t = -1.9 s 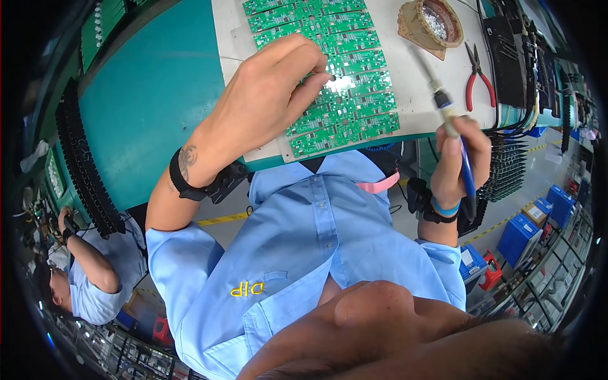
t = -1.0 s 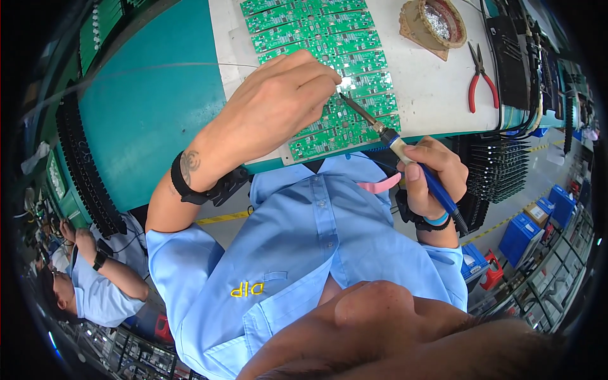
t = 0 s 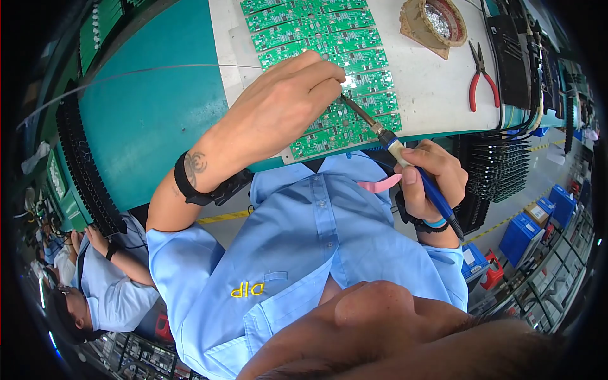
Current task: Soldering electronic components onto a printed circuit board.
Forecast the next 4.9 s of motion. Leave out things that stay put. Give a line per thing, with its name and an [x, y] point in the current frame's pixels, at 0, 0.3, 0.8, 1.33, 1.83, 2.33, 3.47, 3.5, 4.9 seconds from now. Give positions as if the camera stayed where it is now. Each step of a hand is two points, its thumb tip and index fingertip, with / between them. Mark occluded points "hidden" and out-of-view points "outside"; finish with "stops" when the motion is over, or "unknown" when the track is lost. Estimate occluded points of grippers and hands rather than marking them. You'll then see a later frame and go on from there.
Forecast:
blue-handled soldering iron: [396, 148] [397, 149] [409, 151] [461, 84] [409, 150] [399, 141] [392, 137] [392, 138] [417, 132]
thin silver solder wire: [195, 66] [191, 55] [183, 35] [205, 17] [188, 39] [191, 28] [188, 34] [188, 33] [190, 55]
right hand: [406, 164]/[408, 150] [407, 165]/[410, 151] [419, 167]/[421, 150] [447, 98]/[455, 82] [424, 161]/[431, 154] [408, 156]/[417, 147] [399, 153]/[411, 144] [400, 153]/[411, 144] [430, 147]/[437, 133]

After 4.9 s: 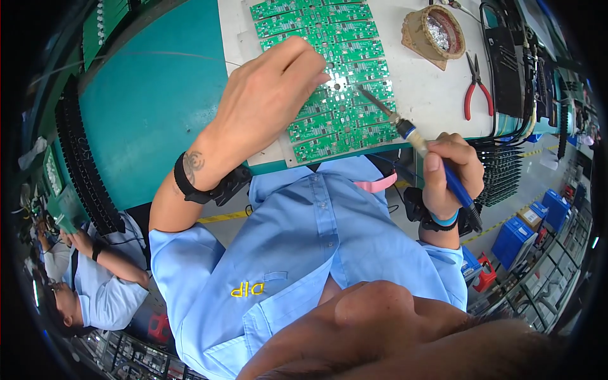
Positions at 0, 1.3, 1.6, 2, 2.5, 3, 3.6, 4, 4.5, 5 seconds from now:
blue-handled soldering iron: [415, 140] [395, 145] [395, 146] [422, 134] [461, 94] [459, 98] [474, 95] [482, 90] [490, 96] [492, 92]
thin silver solder wire: [199, 56] [194, 62] [194, 63] [187, 63] [189, 59] [153, 34] [251, 9] outside outside outside
left hand: [317, 87]/[312, 76] [313, 102]/[315, 96] [312, 102]/[315, 98] [314, 92]/[316, 84] [292, 60]/[286, 57] [298, 62]/[291, 60] [329, 55]/[310, 48] [344, 44]/[331, 31] [345, 40]/[339, 35] [345, 41]/[345, 39]
right hand: [427, 154]/[433, 141] [400, 155]/[408, 145] [399, 155]/[407, 145] [428, 148]/[433, 134] [450, 105]/[462, 90] [446, 102]/[463, 94] [467, 98]/[479, 97] [479, 92]/[491, 82] stops

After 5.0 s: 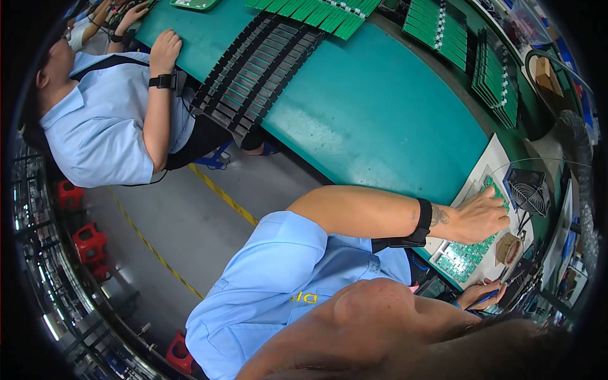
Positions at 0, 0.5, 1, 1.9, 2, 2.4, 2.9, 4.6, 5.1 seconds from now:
thin silver solder wire: [532, 160] [533, 161] [526, 149] [420, 40] [422, 44] [427, 33] [431, 41] [440, 47] [427, 37]
left hand: [490, 227]/[491, 227] [487, 229]/[490, 229] [486, 229]/[489, 228] [354, 21]/[367, 30] [360, 22]/[371, 31] [373, 15]/[379, 22] [371, 25]/[379, 31] [376, 25]/[376, 25] [356, 10]/[358, 11]

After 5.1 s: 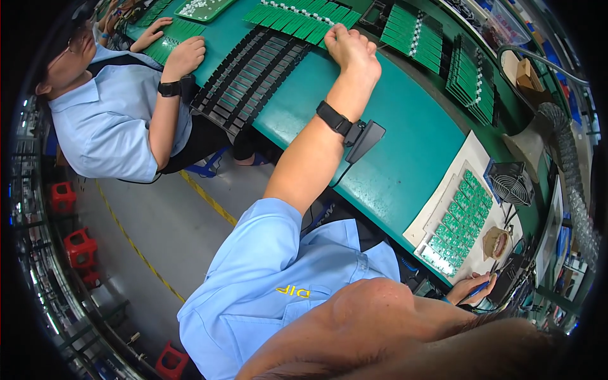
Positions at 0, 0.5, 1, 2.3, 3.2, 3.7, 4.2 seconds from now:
blue-handled soldering iron: [490, 278] [491, 279] [491, 280] [485, 282] [477, 288] [475, 281] [464, 276]
thin silver solder wire: [404, 46] [405, 44] [430, 66] [436, 94] [492, 144] [454, 139] [467, 139]
left hand: [340, 24]/[341, 25] [336, 22]/[342, 25] [375, 34]/[379, 41] [455, 142]/[454, 138] [472, 201]/[474, 198] [465, 196]/[465, 193] [455, 212]/[456, 210]
right hand: [487, 277]/[495, 276] [487, 277]/[495, 275] [488, 276]/[495, 274] [483, 279]/[491, 277] [473, 296]/[481, 288] [474, 290]/[478, 280] [461, 282]/[470, 280]

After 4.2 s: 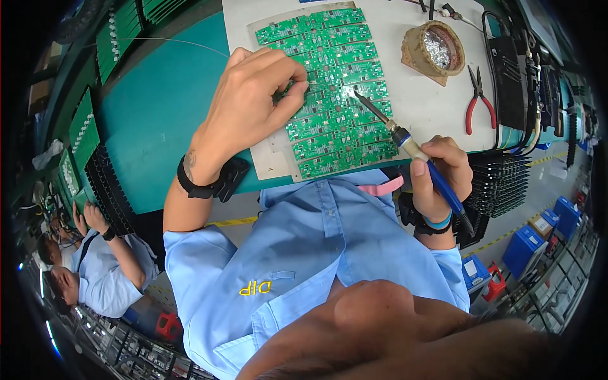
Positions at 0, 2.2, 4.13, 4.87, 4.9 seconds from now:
blue-handled soldering iron: [410, 147] hidden [389, 154] [389, 145] [389, 145]
thin silver solder wire: [181, 41] [199, 68] [198, 71] [198, 62] [197, 62]
left hand: [299, 87]/[295, 86] [310, 111]/[328, 97] [316, 109]/[313, 108] [309, 102]/[312, 100] [310, 102]/[314, 98]

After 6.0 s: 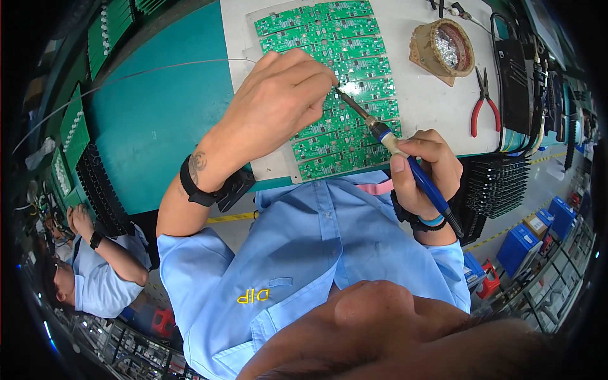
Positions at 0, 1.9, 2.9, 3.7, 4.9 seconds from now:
blue-handled soldering iron: [389, 142] [392, 143] [403, 147] [398, 140] [395, 128]
thin silver solder wire: [190, 63] [188, 67] [197, 57] [180, 54] [182, 59]
left hand: [314, 100]/[326, 89] [318, 102]/[326, 92] [317, 76]/[314, 70] [315, 75]/[311, 70] [313, 91]/[327, 75]
right hand: [389, 153]/[403, 142] [395, 154]/[407, 143] [415, 152]/[422, 141] [403, 146]/[411, 138] [401, 138]/[408, 128]

